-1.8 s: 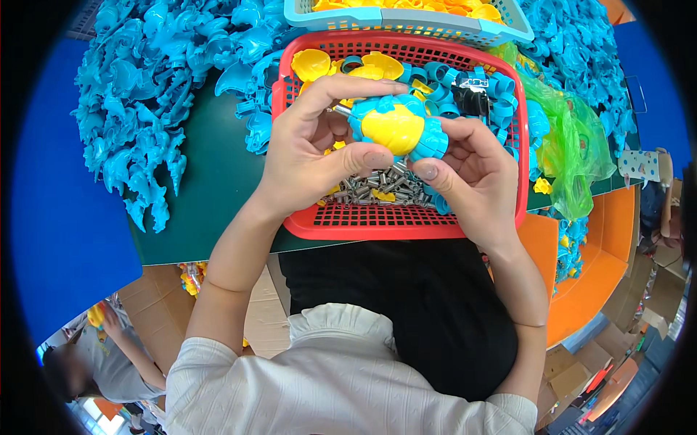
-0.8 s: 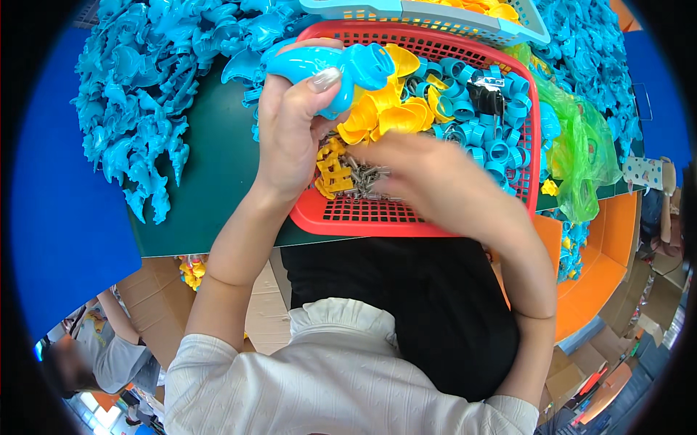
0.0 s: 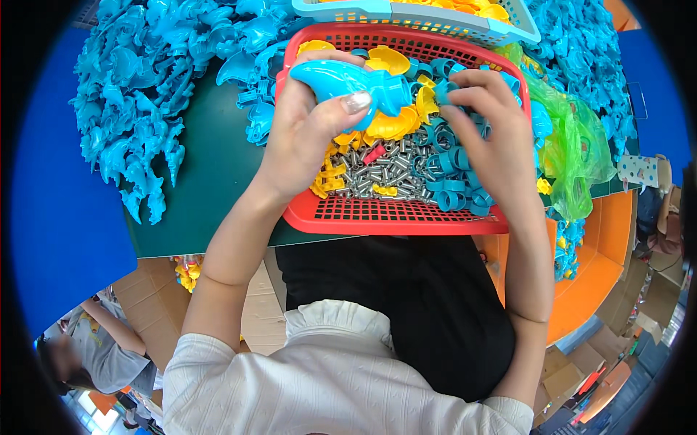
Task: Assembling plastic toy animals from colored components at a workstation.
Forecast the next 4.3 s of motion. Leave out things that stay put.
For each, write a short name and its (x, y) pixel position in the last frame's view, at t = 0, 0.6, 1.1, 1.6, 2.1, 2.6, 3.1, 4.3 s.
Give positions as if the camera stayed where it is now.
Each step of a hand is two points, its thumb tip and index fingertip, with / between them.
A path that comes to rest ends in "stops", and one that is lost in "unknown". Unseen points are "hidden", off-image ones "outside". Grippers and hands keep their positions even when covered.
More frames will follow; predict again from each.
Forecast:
blue and yellow toy animal body: (351, 89) (363, 106) (357, 98) (401, 146) (402, 169) (625, 169) hidden hidden
small blue plastic ring: (444, 94) (434, 121) (410, 95) (455, 153) (447, 170) hidden hidden hidden
left hand: (358, 97)/(350, 60) (379, 127)/(372, 74) (382, 116)/(363, 68) (407, 182)/(412, 99) (406, 216)/(436, 143) (339, 120)/(359, 55) (227, 60)/(218, 51) (335, 68)/(356, 35)
right hand: (452, 116)/(455, 104) (427, 147)/(443, 92) (399, 144)/(420, 81) (507, 93)/(455, 64) (479, 73)/(389, 98) (627, 191)/(623, 165) (625, 206)/(624, 185) (354, 185)/(350, 172)

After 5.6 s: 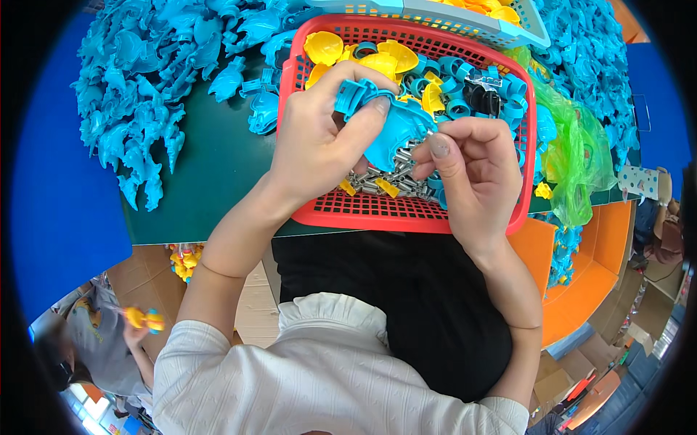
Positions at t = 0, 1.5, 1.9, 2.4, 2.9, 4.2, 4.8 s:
blue toy body half shell: (387, 123) (387, 115) (385, 127) (389, 133) (390, 114) (384, 79) (370, 59)
small metal pin: (431, 133) (420, 75) (414, 77) (422, 86) (448, 79) (436, 67) (417, 45)
yellow ridged spine strip: hidden (433, 104) (422, 108) (427, 105) (434, 111) (418, 96) (399, 71)
left hand: (387, 105)/(388, 92) (420, 167)/(391, 76) (420, 179)/(384, 83) (415, 185)/(392, 92) (413, 160)/(403, 62) (396, 100)/(380, 52) (364, 71)/(354, 35)
right hand: (437, 140)/(444, 130) (445, 128)/(455, 113) (425, 126)/(442, 127) (426, 131)/(438, 130) (438, 123)/(433, 114) (430, 161)/(438, 154) (406, 106)/(410, 93)

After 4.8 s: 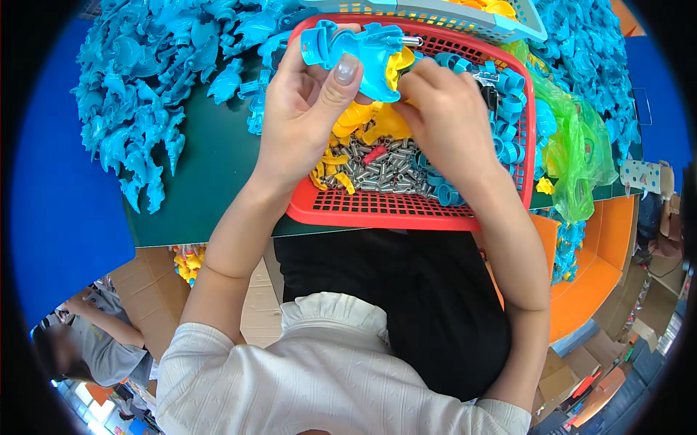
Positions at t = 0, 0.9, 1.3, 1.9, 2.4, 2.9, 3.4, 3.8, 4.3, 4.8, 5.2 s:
blue toy body half shell: (365, 57) (396, 131) (399, 135) (396, 133) (395, 131) (395, 132) (393, 129) (402, 131) (389, 99) (423, 118) (415, 95)
small metal pin: (412, 41) hidden hidden hidden hidden hidden hidden hidden (438, 73) (433, 68) (402, 40)
yellow ridged spine strip: (394, 69) (423, 157) (423, 163) (416, 161) (420, 158) (419, 161) (416, 149) (428, 149) (423, 106) (444, 96) (435, 68)
yellow curved belly piece: hidden (415, 91) (431, 98) (416, 96) (422, 91) (411, 97) (407, 96) (407, 90) (387, 57) (398, 101) (379, 80)
left hand: (359, 69)/(349, 34) (389, 144)/(385, 72) (384, 136)/(392, 77) (383, 136)/(389, 75) (381, 139)/(386, 74) (388, 136)/(389, 78) (388, 129)/(385, 79) (392, 132)/(391, 86) (378, 104)/(375, 69) (397, 132)/(402, 75) (384, 108)/(385, 49)
right hand: (404, 103)/(408, 90) (439, 97)/(438, 87) (458, 108)/(445, 89) (446, 106)/(445, 90) (448, 107)/(448, 96) (442, 103)/(447, 91) (433, 114)/(438, 94) (438, 107)/(441, 89) (456, 99)/(453, 52) (452, 112)/(450, 85) (435, 130)/(443, 112)

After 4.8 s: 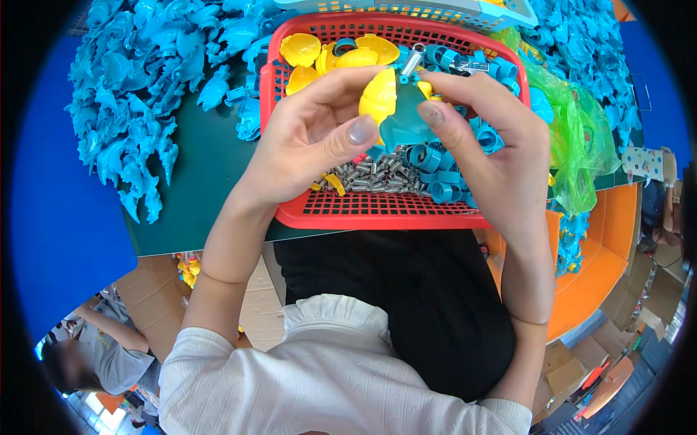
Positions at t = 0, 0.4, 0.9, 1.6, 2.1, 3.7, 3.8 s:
blue toy body half shell: (405, 114) (395, 90) (356, 70) (368, 79) (367, 80) (374, 95) (373, 93)
small metal pin: (413, 61) (377, 34) (322, 23) (337, 31) (338, 33) (350, 43) (349, 44)
yellow ridged spine strip: (426, 89) (414, 60) (363, 37) (375, 49) (376, 53) (388, 68) (387, 68)
yellow curved belly piece: (378, 98) (356, 78) (313, 65) (326, 72) (329, 76) (332, 86) (332, 85)
left hand: (377, 131)/(383, 70) (358, 108)/(364, 46) (315, 70)/(322, 31) (333, 82)/(336, 44) (341, 86)/(339, 47) (339, 95)/(347, 52) (337, 95)/(346, 52)
right hand: (436, 106)/(432, 78) (425, 125)/(432, 106) (466, 85)/(473, 74) outside outside (471, 3)/outside (464, 21)/(451, 15)

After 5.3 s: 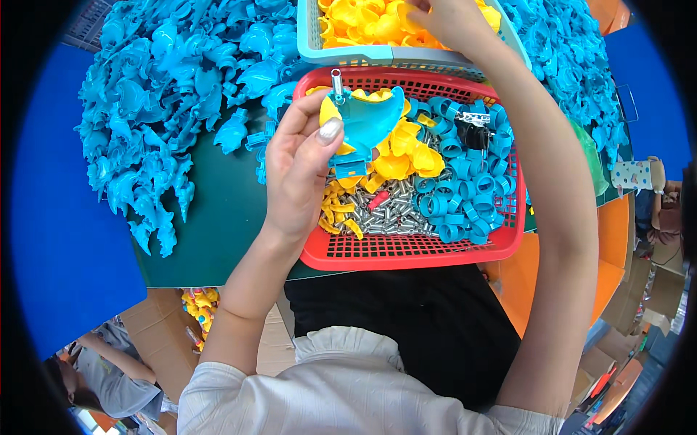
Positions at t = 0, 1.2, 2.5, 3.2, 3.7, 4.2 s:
blue toy body half shell: (365, 122) (363, 128) (370, 131) (397, 155) (395, 147) (406, 155)
small metal pin: (337, 83) (338, 87) (348, 88) (377, 108) (369, 115) (381, 121)
yellow ridged spine strip: (371, 96) (368, 101) (379, 104) (408, 130) (399, 119) (413, 130)
yellow curved belly piece: (330, 116) (329, 126) (338, 122) (362, 145) (374, 153) (380, 154)
blue toy body half shell: hidden hidden hidden (558, 112) (438, 155) (434, 171)
blue toy body half shell: hidden hidden (496, 149) (464, 148) hidden hidden
blue toy body half shell: hidden hidden (506, 94) (496, 136) stops
left hand: (334, 124)/(338, 91) (333, 131)/(337, 98) (337, 125)/(343, 91) (369, 159)/(369, 113) (402, 179)/(370, 120) (396, 175)/(378, 128)
right hand: (420, 11)/(422, 4) (515, 47)/(540, 28) (499, 103)/(517, 73) (551, 127)/(557, 102) (453, 178)/(443, 119) (463, 158)/(465, 125)

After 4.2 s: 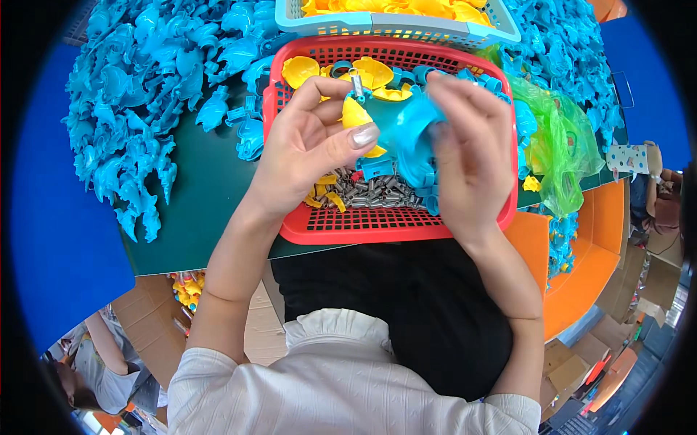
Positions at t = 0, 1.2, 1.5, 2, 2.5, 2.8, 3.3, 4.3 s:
blue toy body half shell: (384, 120) (373, 128) (376, 107) (384, 126) (388, 131) (387, 127) (385, 127) (399, 140)
small metal pin: (357, 86) (357, 77) (354, 89) (405, 125) (413, 132) (409, 129) (404, 122) (423, 145)
yellow ridged spine strip: (392, 94) (387, 98) (389, 85) (410, 102) (412, 108) (412, 106) (411, 105) (421, 114)
yellow curved belly piece: (357, 120) (334, 123) (359, 128) (383, 156) (385, 159) (384, 157) (383, 155) (394, 163)
blue toy body half shell: (416, 136) (401, 151) (424, 132) (424, 127) (422, 139) (422, 137) (420, 136) (431, 154)
left hand: (373, 139)/(356, 94) (309, 109)/(359, 87) (378, 153)/(351, 72) (394, 182)/(386, 101) (394, 181)/(390, 105) (393, 184)/(387, 103) (391, 184)/(382, 99) (396, 189)/(402, 113)
right hand: (447, 123)/(447, 87) (396, 176)/(416, 108) (432, 157)/(450, 78) (423, 171)/(437, 87) (424, 172)/(435, 91) (423, 172)/(430, 95) (417, 173)/(429, 97) (420, 183)/(436, 85)

